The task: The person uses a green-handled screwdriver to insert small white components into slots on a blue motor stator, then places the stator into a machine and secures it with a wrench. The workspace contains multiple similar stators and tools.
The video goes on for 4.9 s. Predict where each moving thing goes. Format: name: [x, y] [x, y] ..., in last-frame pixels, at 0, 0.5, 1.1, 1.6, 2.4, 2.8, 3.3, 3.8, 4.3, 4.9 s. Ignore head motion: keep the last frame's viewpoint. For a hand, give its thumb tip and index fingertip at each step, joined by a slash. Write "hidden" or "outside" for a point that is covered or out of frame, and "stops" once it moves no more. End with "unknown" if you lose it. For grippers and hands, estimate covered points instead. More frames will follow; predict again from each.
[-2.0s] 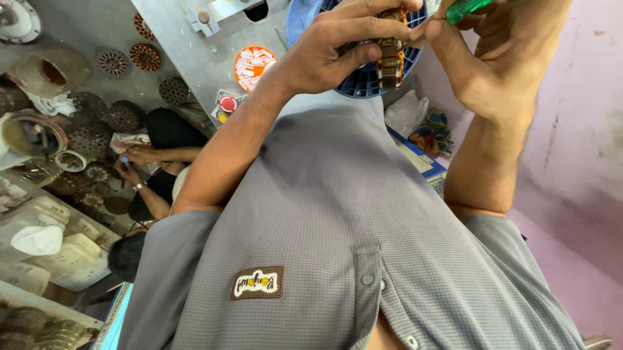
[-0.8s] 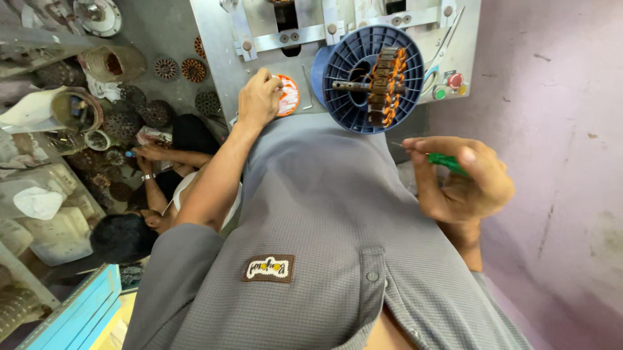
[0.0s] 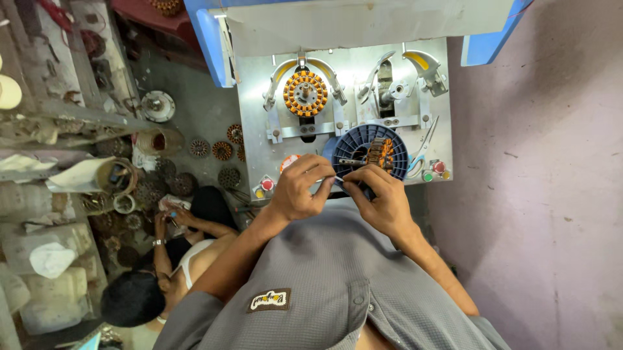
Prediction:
green-handled screwdriver: [365, 189] [388, 175] [412, 161] [395, 161] stops
left hand: [333, 177]/[332, 173] [293, 171]/[292, 168] [253, 76]/[248, 71] [274, 36]/[277, 42] [306, 40]/[311, 45] [299, 109]/[296, 82] [303, 126]/[290, 98] [330, 171]/[344, 151] [348, 182]/[345, 176] [346, 191]/[359, 178]
right hand: [347, 183]/[348, 175] [297, 204]/[294, 186] [405, 169]/[423, 148] [395, 172]/[399, 144] [400, 164]/[410, 144] [395, 123]/[397, 105] [302, 109]/[300, 100] [353, 109]/[342, 96] [366, 187]/[369, 182] [357, 112]/[352, 107]

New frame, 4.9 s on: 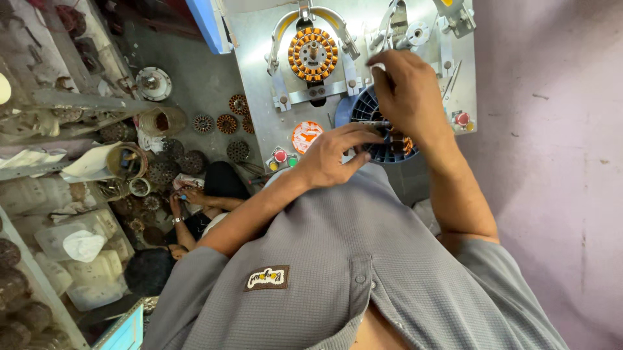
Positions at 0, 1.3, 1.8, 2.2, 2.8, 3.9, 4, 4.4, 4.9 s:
fully wound copper stator: [312, 54] [312, 54] [314, 55] [315, 57] [316, 57] [315, 86] [304, 86] [281, 99] [279, 114]
metal hex wrench: hidden [334, 101] [325, 99] [327, 96] [325, 117] hidden hidden [327, 126] [327, 126]
left hand: [368, 155]/[381, 139] [335, 77]/[336, 74] [327, 68]/[326, 63] [325, 69]/[325, 64] [306, 84]/[296, 74] [251, 45]/[278, 56] [238, 52]/[265, 60] [207, 76]/[236, 80] [188, 78]/[230, 87]
right hand: [375, 66]/[370, 59] [342, 97]/[341, 97] [323, 91]/[314, 100] [328, 85]/[324, 98] [332, 127]/[334, 132] [307, 157]/[304, 140] [303, 167]/[297, 152] [310, 247]/[297, 243] [288, 246]/[268, 239]

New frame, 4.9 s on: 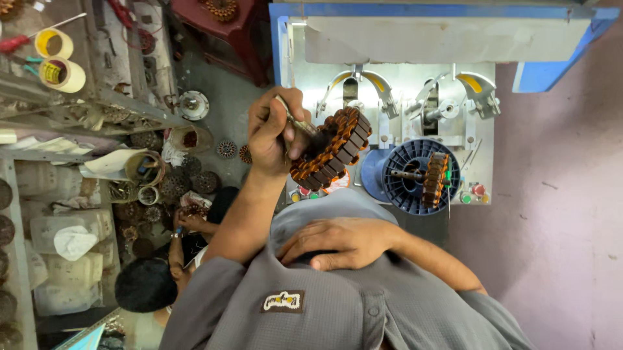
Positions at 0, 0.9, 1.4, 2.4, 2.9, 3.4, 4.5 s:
fully wound copper stator: [329, 148] [263, 173] [245, 166] [233, 123] [240, 126] [247, 128] [247, 128]
partly wound stator with white slots: [226, 149] [226, 149] [226, 149] [226, 149] [226, 149] [226, 149] [313, 147]
left hand: [269, 101]/[297, 117] [221, 110]/[243, 129] [243, 162]/[241, 161] [224, 106]/[223, 105] unknown
right hand: [313, 272]/[292, 263] [302, 235]/[304, 220] [293, 171]/[299, 161] [305, 180]/[305, 159] [310, 180]/[315, 162] [316, 180]/[321, 166] [308, 158]/[310, 142]

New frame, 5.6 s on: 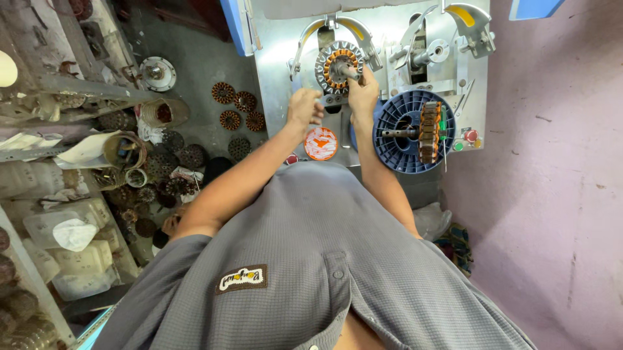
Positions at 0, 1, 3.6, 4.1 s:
left hand: [323, 82]/[325, 87] [348, 58]/[334, 48] [340, 52]/[343, 41] [335, 57]/[339, 40]
right hand: [346, 58]/[348, 45] [320, 54]/[342, 33] [353, 31]/[357, 33] [361, 62]/[364, 62]

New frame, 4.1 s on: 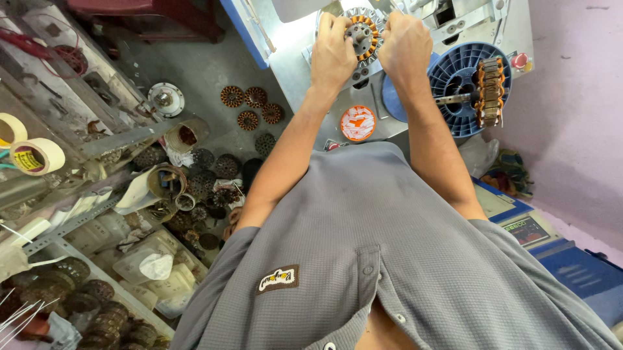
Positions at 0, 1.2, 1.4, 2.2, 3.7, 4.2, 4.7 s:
left hand: [353, 29]/[353, 10] [378, 55]/outside [373, 53]/outside [371, 56]/outside unknown

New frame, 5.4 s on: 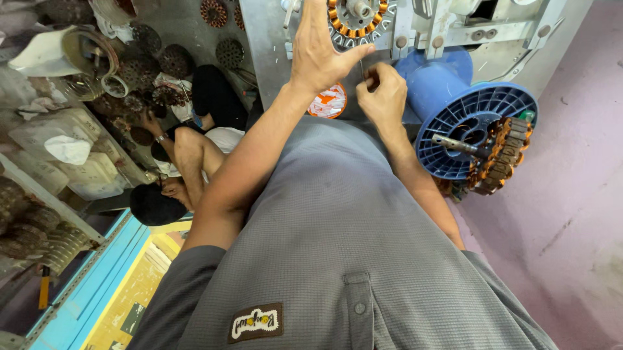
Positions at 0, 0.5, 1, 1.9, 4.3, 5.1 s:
partly wound stator with white slots: [356, 15] [355, 8] [353, 1] [353, 0] hidden hidden
metal hex wrench: [362, 70] [369, 58] [355, 81] [368, 77] [363, 81] [363, 74]
right hand: [364, 76]/[367, 71] [359, 43]/[357, 28] [353, 48]/[356, 41] [375, 41]/[358, 39] [371, 41]/[349, 50] [370, 23]/[352, 42]

